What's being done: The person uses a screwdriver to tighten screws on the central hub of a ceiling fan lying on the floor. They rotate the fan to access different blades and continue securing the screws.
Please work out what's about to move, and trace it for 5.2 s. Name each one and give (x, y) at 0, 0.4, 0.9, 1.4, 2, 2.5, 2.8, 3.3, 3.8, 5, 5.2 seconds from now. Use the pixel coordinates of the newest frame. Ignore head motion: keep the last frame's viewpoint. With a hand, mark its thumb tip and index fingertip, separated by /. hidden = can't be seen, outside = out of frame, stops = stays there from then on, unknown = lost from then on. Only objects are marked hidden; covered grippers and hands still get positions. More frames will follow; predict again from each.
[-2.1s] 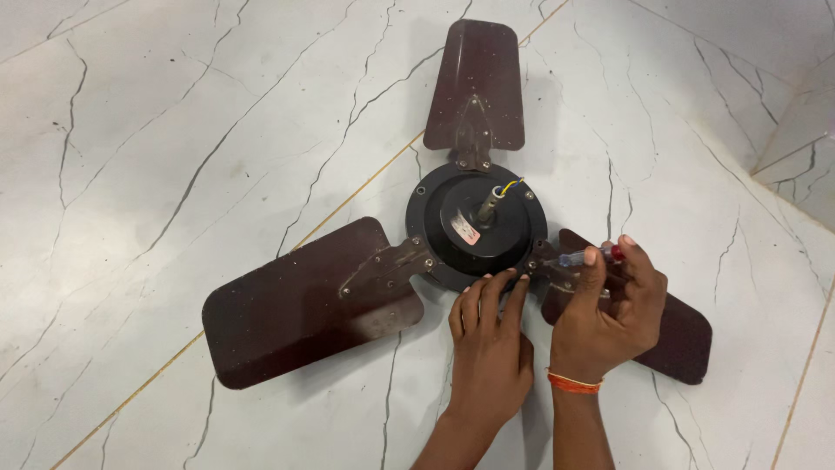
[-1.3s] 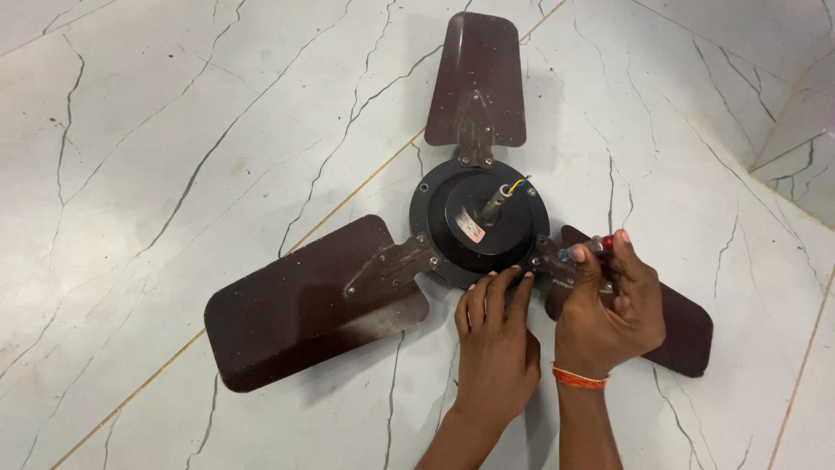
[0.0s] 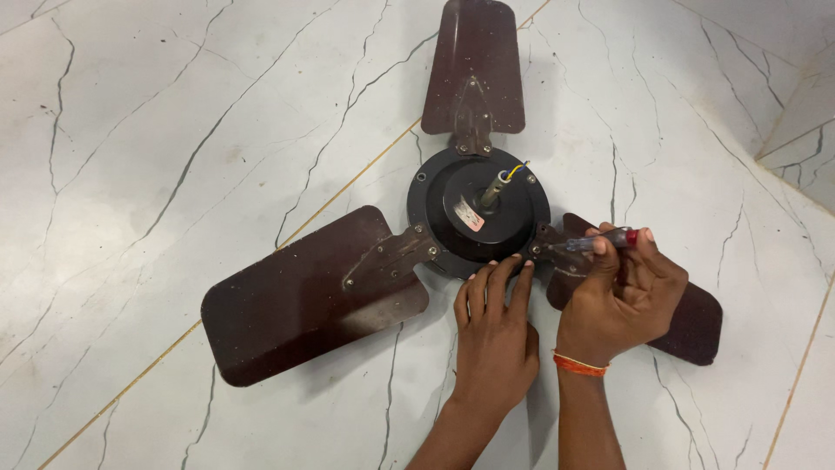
clear screwdriver with red cap: (591, 243) (599, 242) (599, 252) (608, 250) (596, 243) (595, 244) (596, 241) (595, 238) (587, 237) (592, 238) (593, 241)
right hand: (608, 237)/(637, 241) (608, 233)/(643, 246) (612, 229)/(651, 259) (630, 240)/(658, 258) (614, 242)/(641, 243) (602, 239)/(636, 247) (606, 237)/(643, 226) (598, 238)/(645, 220) (587, 234)/(633, 217) (584, 232)/(631, 224) (586, 231)/(634, 230)

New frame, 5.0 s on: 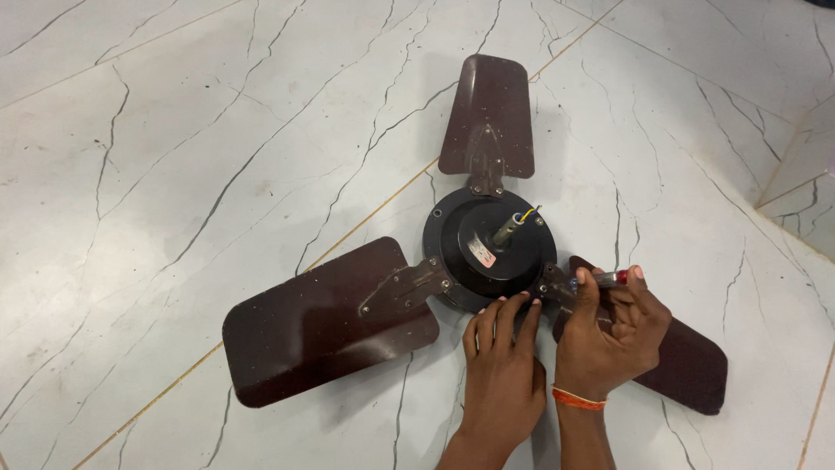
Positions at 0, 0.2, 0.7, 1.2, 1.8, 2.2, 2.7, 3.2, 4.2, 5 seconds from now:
clear screwdriver with red cap: (595, 282) (596, 284) (597, 289) (600, 291) (599, 282) (597, 285) (595, 286) (596, 286) (608, 291) (623, 298)
right hand: (588, 275)/(632, 270) (589, 275)/(635, 276) (595, 278)/(642, 284) (600, 277)/(638, 298) (610, 283)/(644, 274) (603, 284)/(636, 283) (590, 280)/(631, 287) (585, 279)/(628, 294) (603, 274)/(650, 297) (638, 286)/(675, 280)

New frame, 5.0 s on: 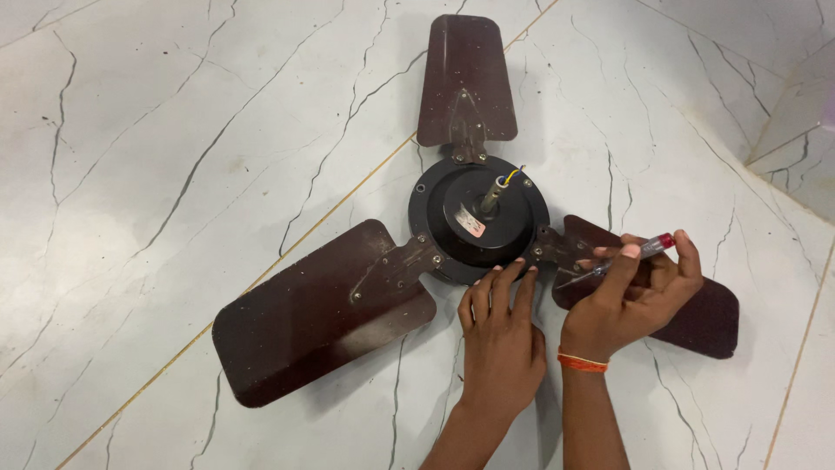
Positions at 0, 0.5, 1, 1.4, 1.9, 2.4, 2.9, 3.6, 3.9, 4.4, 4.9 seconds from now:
clear screwdriver with red cap: (618, 260) (618, 249) (605, 251) (648, 292) (614, 348) (590, 353) (580, 366) (592, 359) (606, 352) (611, 348) (616, 350)
small metal screw: hidden hidden hidden hidden hidden hidden (531, 388) (557, 347) (567, 336) (572, 330) (574, 328)
left hand: (528, 328)/(527, 270) (534, 333)/(529, 266) (533, 330)/(535, 260) (533, 325)/(542, 263) (539, 318)/(562, 269) (529, 341)/(567, 305) (509, 363)/(538, 333) (544, 357)/(550, 344) (542, 357)/(550, 350) (536, 334)/(545, 326) (535, 332)/(534, 334)
right hand: (634, 247)/(671, 238) (612, 243)/(630, 226) (592, 239)/(604, 228) (625, 275)/(652, 255) (589, 337)/(597, 321) (576, 352)/(576, 333) (542, 391)/(551, 373) (560, 353)/(565, 346) (569, 344)/(571, 338) (573, 335)/(574, 323) (578, 337)/(577, 325)

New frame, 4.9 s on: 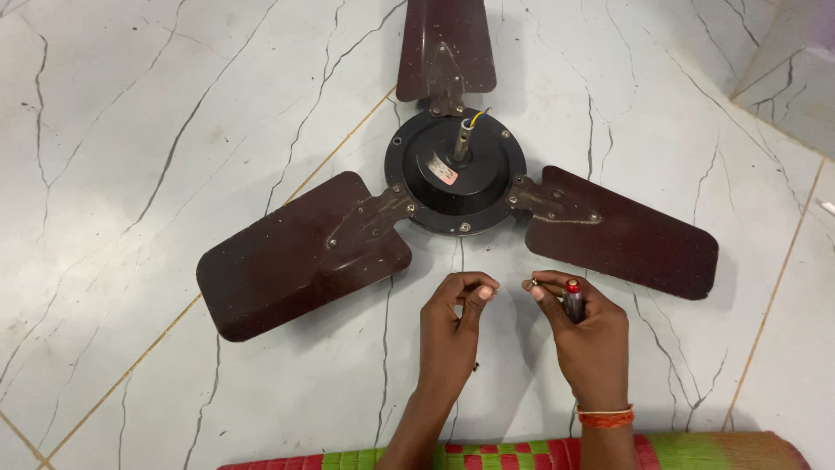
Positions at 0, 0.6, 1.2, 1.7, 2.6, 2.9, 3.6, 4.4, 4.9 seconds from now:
clear screwdriver with red cap: (573, 302) (581, 303) (612, 302) (611, 305) (732, 344) (675, 318) (642, 312) (553, 324) (538, 320)
small metal screw: (534, 282) (540, 283) (588, 276) (598, 280) (721, 306) (666, 285) (628, 286) hidden hidden
left hand: (491, 284)/(494, 288) (501, 313)/(514, 309) (493, 316)/(512, 306) (489, 320)/(509, 298) (489, 316)/(508, 284) (490, 316)/(506, 265) (482, 308)/(491, 267) (433, 294)/(427, 264) (449, 306)/(433, 252)
right hand: (536, 290)/(538, 280) (545, 292)/(549, 281) (585, 281)/(582, 276) (598, 285)/(607, 282) (710, 301)/(716, 302) (664, 285)/(664, 284) (621, 286)/(630, 289) (534, 312)/(540, 309) (517, 305)/(525, 307)

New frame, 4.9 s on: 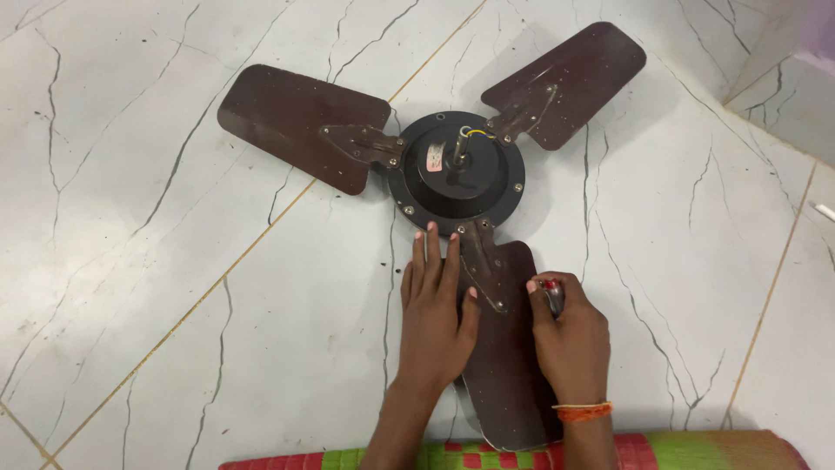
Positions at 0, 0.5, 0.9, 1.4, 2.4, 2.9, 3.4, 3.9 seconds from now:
clear screwdriver with red cap: (555, 298) (555, 291) (560, 291) (574, 290) stops
left hand: (467, 289)/(449, 235) (441, 251)/(443, 212) (457, 260)/(450, 220) (452, 265)/(447, 218) (475, 272)/(459, 224) (477, 276)/(457, 226) (471, 271)/(449, 223) (427, 248)/(441, 220)
right hand: (534, 284)/(540, 287) (531, 278)/(537, 278) (534, 278)/(540, 278) (535, 282)/(534, 278) stops

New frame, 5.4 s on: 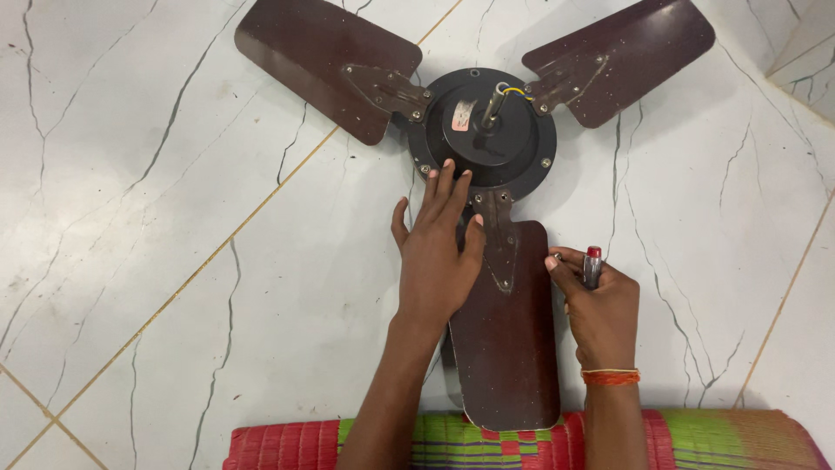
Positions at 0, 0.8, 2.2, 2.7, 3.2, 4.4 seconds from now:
clear screwdriver with red cap: (592, 266) (591, 266) (609, 266) (623, 270) (538, 208) (541, 203)
small metal screw: (557, 256) (555, 256) (571, 248) (581, 238) (497, 189) (503, 189)
left hand: (474, 222)/(464, 175) (475, 218)/(466, 174) (484, 224)/(486, 190) stops
right hand: (548, 261)/(551, 255) (547, 261)/(550, 254) (564, 249)/(573, 247) (582, 241)/(591, 233) (505, 192)/(509, 181) (502, 194)/(517, 168)

